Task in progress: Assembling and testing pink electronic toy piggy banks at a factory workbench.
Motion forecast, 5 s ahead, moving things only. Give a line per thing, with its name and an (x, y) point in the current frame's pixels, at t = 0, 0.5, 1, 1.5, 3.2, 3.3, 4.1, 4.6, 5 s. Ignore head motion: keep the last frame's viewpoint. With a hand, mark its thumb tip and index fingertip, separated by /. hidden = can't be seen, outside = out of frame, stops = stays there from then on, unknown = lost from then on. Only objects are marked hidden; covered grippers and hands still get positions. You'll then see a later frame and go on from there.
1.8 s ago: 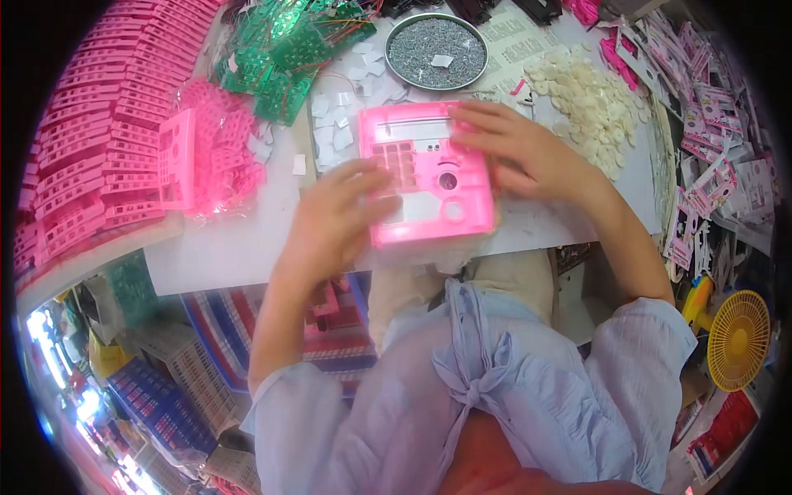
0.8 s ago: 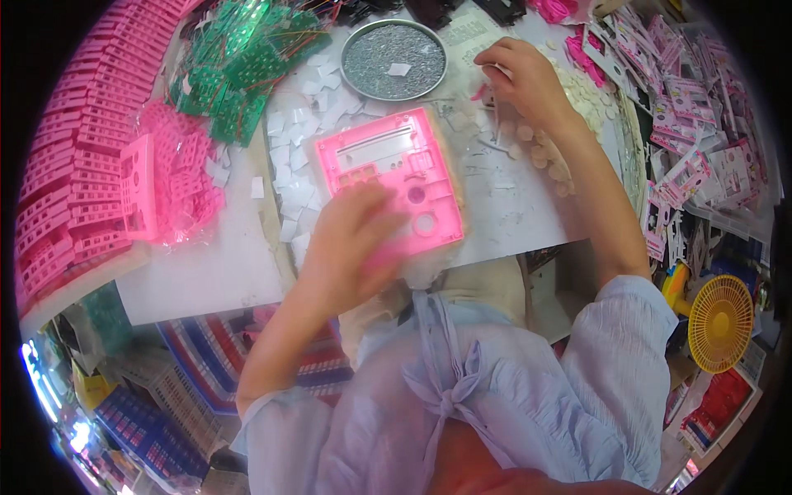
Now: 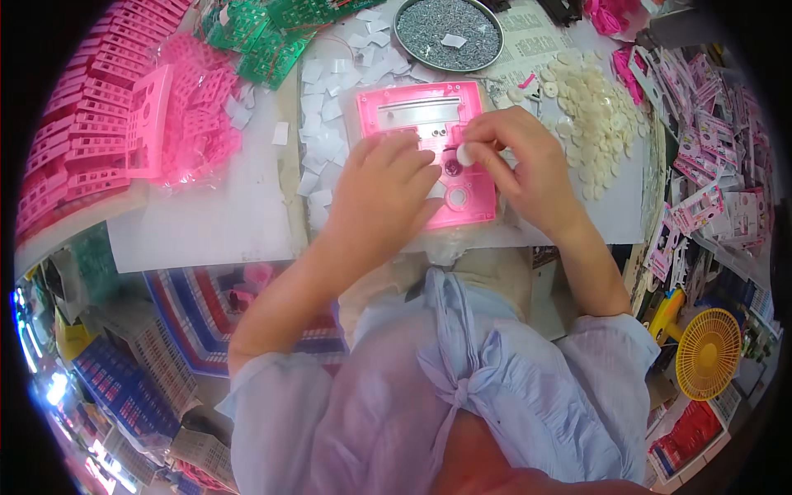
small white plastic disc: (467, 155) (463, 159) (459, 164) stops
grey electric screwdriver: hidden hidden hidden hidden (609, 138) (592, 139) (680, 105) (663, 37) (660, 36)
left hand: (432, 203)/(437, 169) (430, 202)/(439, 169) (432, 148)/(432, 126) (441, 30)/(431, 29) (445, 207)/(448, 184) (442, 207)/(445, 186) (316, 129)/(319, 112) (299, 19)/(272, 29) outside/(301, 13)

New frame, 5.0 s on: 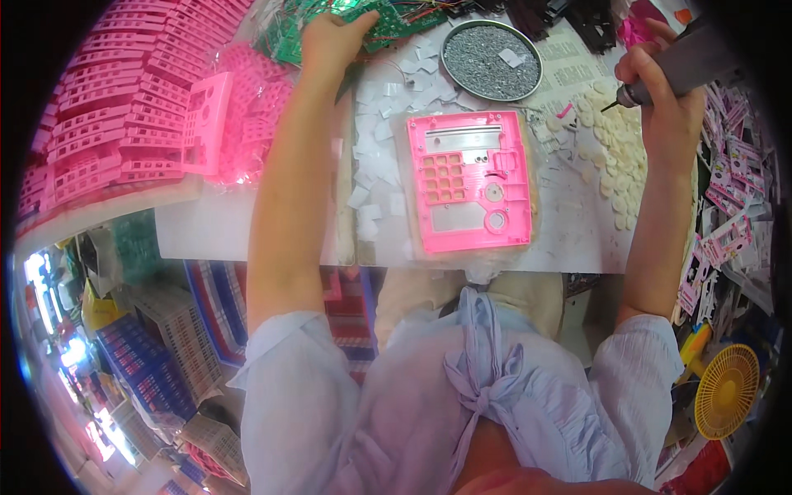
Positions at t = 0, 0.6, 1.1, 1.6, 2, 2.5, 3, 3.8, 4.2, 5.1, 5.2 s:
grey electric screwdriver: (681, 64) (692, 87) (678, 51) (672, 8) stops
pink button keypad: hidden hidden hidden (371, 141) (369, 158) (362, 120) (629, 248) (621, 347) hidden hidden hidden
pink button keypad: hidden hidden hidden (347, 148) (352, 175) (332, 180) (371, 116) (308, 121) (464, 256) (458, 203) (448, 197)
left hand: (374, 16)/(354, 35) (214, 117)/(206, 122) (283, 113)/(270, 113) (299, 134)/(324, 131) (311, 159)/(340, 143) (291, 181)/(319, 162) (369, 126)/(353, 107) (323, 126)/(319, 113) (455, 262)/(463, 233) (403, 247)/(403, 191) (395, 238)/(394, 190)
right hand: (638, 56)/(639, 27) (659, 68)/(661, 48) (634, 37)/(634, 12) (603, 110)/(646, 72) (379, 182)/(387, 159) (394, 170)/(359, 118) (635, 254)/(641, 251) (640, 357)/(642, 353) (610, 302)/(611, 291) (470, 204)/(465, 192) (459, 190)/(456, 177)

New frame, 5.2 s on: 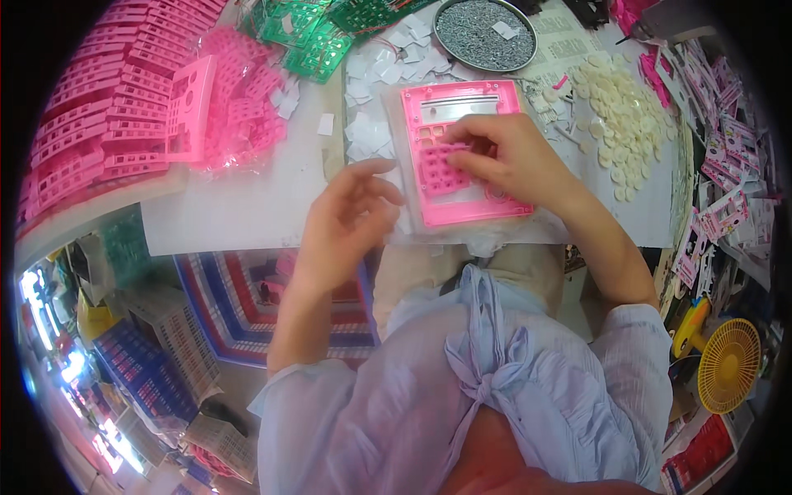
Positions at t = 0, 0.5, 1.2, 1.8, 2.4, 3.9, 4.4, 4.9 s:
pink button keypad: (444, 168) (431, 153) hidden hidden (452, 158) stops
brown-backed circuit board with wires: hidden hidden hidden outside (400, 111) (359, 141) (415, 212) (476, 265)
left hand: (391, 214)/(387, 164) (344, 141)/(339, 116) outside outside (396, 135)/(399, 128) (338, 153)/(357, 116) (396, 218)/(411, 207) (452, 265)/(464, 249)
right hand: (455, 161)/(451, 148) (451, 210)/(435, 135) (455, 237)/(429, 154) (452, 227)/(425, 150) (436, 81)/(407, 100) (420, 168)/(401, 130) (608, 234)/(598, 214) (510, 340)/(458, 252)

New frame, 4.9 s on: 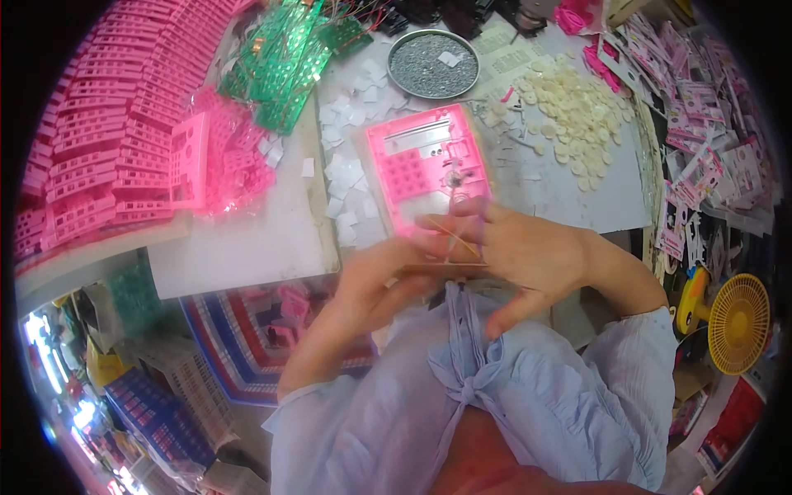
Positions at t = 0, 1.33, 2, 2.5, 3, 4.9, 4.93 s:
brown-backed circuit board with wires: (443, 267) (400, 174) (401, 175) (404, 172) (399, 173) (392, 161) (392, 160)
left hand: (423, 271)/(432, 257) (383, 220)/(377, 210) (373, 211)/(369, 207) (377, 207)/(374, 199) (399, 220)/(402, 196) (445, 207)/(440, 194) (446, 207)/(441, 193)
right hand: (485, 331)/(424, 257) (412, 168)/(402, 144) (414, 170)/(396, 144) (417, 172)/(403, 147) (413, 154)/(399, 120) (494, 156)/(485, 98) (492, 159)/(483, 100)

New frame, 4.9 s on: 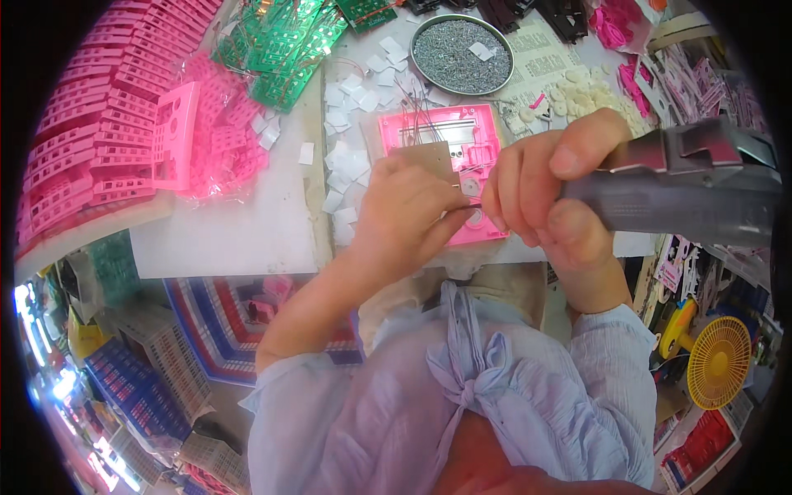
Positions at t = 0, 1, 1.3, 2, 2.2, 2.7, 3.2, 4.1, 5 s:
grey electric screwdriver: (668, 196) (618, 106) (595, 92) (576, 85) (654, 160) (619, 152) (576, 167) (543, 60) (561, 32)
left hand: (462, 219)/(461, 206) (435, 12)/(430, 10) (433, 205)/(434, 194) (432, 207)/(433, 201) (433, 213)/(435, 206) (390, 192)/(387, 194) (398, 209)/(394, 209) (389, 219)/(379, 213) (414, 215)/(417, 205)
right hand: (566, 223)/(564, 140) (486, 129)/(486, 83) (458, 121)/(458, 84) (441, 128)/(447, 102) (506, 205)/(490, 125) (456, 197)/(459, 151) (408, 203)/(416, 178) (393, 124)/(390, 105) (431, 201)/(410, 177)

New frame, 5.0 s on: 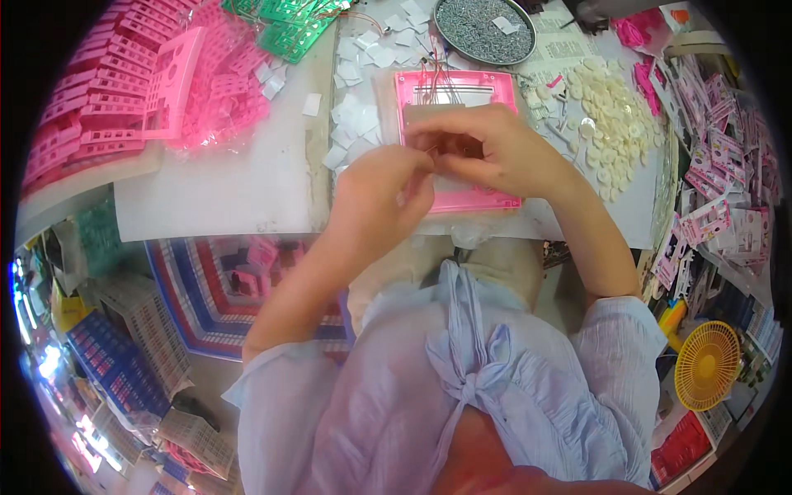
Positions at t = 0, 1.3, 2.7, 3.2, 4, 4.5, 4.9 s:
small copper-coloured wired tab: hidden (435, 157) (432, 177) (429, 184) (425, 180) (433, 180) (457, 179)
left hand: (422, 177)/(428, 166) (430, 172)/(430, 161) (425, 171)/(428, 161) (424, 174)/(431, 159) (376, 151)/(376, 163) (418, 159)/(426, 158) (438, 192)/(448, 184)
right hand: (442, 162)/(422, 136) (446, 158)/(445, 154) (448, 194)/(448, 181) (449, 198)/(443, 185) (449, 210)/(434, 177) (462, 223)/(448, 194) (475, 203)/(469, 176)

